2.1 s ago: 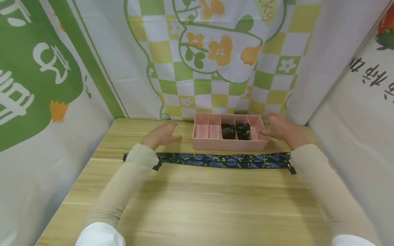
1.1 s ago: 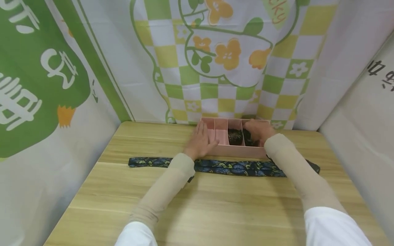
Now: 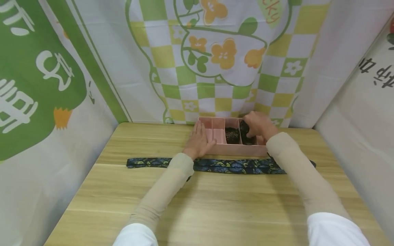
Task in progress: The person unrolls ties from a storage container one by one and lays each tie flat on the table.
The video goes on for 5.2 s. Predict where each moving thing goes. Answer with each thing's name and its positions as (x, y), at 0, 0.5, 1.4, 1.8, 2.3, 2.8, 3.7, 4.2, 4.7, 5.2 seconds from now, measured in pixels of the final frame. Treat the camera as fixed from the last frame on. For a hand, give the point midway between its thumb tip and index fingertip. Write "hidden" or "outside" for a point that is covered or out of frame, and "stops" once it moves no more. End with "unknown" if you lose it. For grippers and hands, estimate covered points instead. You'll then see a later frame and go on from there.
black tie with pale flowers: (247, 133) (248, 130) (245, 139) (230, 173) (230, 185) (230, 189) stops
right hand: (240, 130) (246, 121) (243, 128) (233, 162) (236, 173) (239, 182) (249, 179) (239, 172) (231, 177) (231, 181)

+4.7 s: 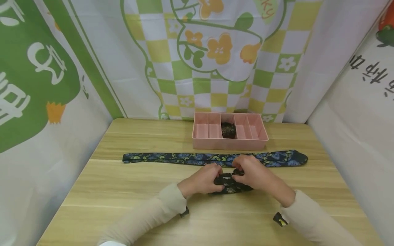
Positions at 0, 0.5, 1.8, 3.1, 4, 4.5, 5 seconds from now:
black tie with pale flowers: (229, 184) (228, 183) (235, 182) (229, 182) (225, 182) (221, 181) (215, 181)
left hand: (217, 180) (216, 182) (211, 182) (200, 181) (195, 182) (189, 180) (184, 181)
right hand: (226, 171) (226, 175) (250, 172) (245, 175) (241, 175) (243, 173) (237, 174)

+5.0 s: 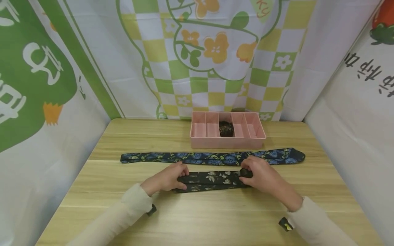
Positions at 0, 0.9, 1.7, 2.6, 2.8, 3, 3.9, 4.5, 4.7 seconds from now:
black tie with pale flowers: (214, 180) (206, 180) (202, 179) (204, 178) (206, 179) (208, 179) (210, 178) stops
left hand: (183, 180) (174, 181) (163, 180) stops
right hand: (235, 173) (232, 172) (237, 171) (239, 170) (244, 170) (247, 170) (254, 169) (253, 171) (256, 171)

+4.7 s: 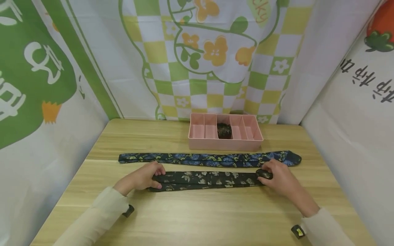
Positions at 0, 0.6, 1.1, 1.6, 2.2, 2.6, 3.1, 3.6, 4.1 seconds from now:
right hand: (253, 173) (259, 171) (261, 171) (272, 171) (267, 172) (267, 171) (265, 171) (266, 169) (271, 170)

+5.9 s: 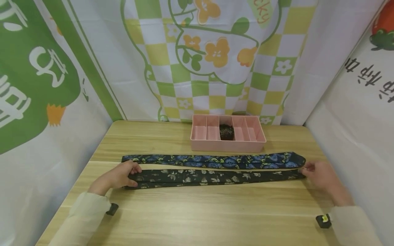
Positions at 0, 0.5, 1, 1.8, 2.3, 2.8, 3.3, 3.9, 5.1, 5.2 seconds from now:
dark brown finely patterned tie: (227, 132) (227, 132) (227, 132) (223, 133) (223, 133) (224, 130) (224, 123) (232, 122) (225, 199) (224, 203)
left hand: (136, 178) (161, 151) (187, 131) (195, 128) stops
right hand: (294, 168) (263, 141) (227, 128) (218, 136) (217, 136) (217, 132) (220, 127) (228, 127) (217, 197) (217, 201)

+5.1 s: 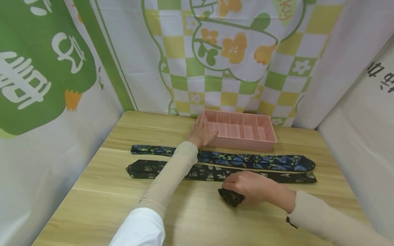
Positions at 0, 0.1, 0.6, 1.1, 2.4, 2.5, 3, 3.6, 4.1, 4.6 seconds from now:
dark brown finely patterned tie: (231, 197) (230, 201) (226, 211) (227, 206) (230, 206) (228, 206) (225, 205) (227, 201) (226, 200) (224, 199)
left hand: (206, 123) (206, 123) (206, 123) (206, 122) (220, 197) (218, 198) (217, 198) (207, 196) (205, 195) (200, 195)
right hand: (224, 194) (223, 198) (217, 202) (223, 202) (223, 199) (220, 202) (221, 203) (237, 199) (233, 196) (235, 197)

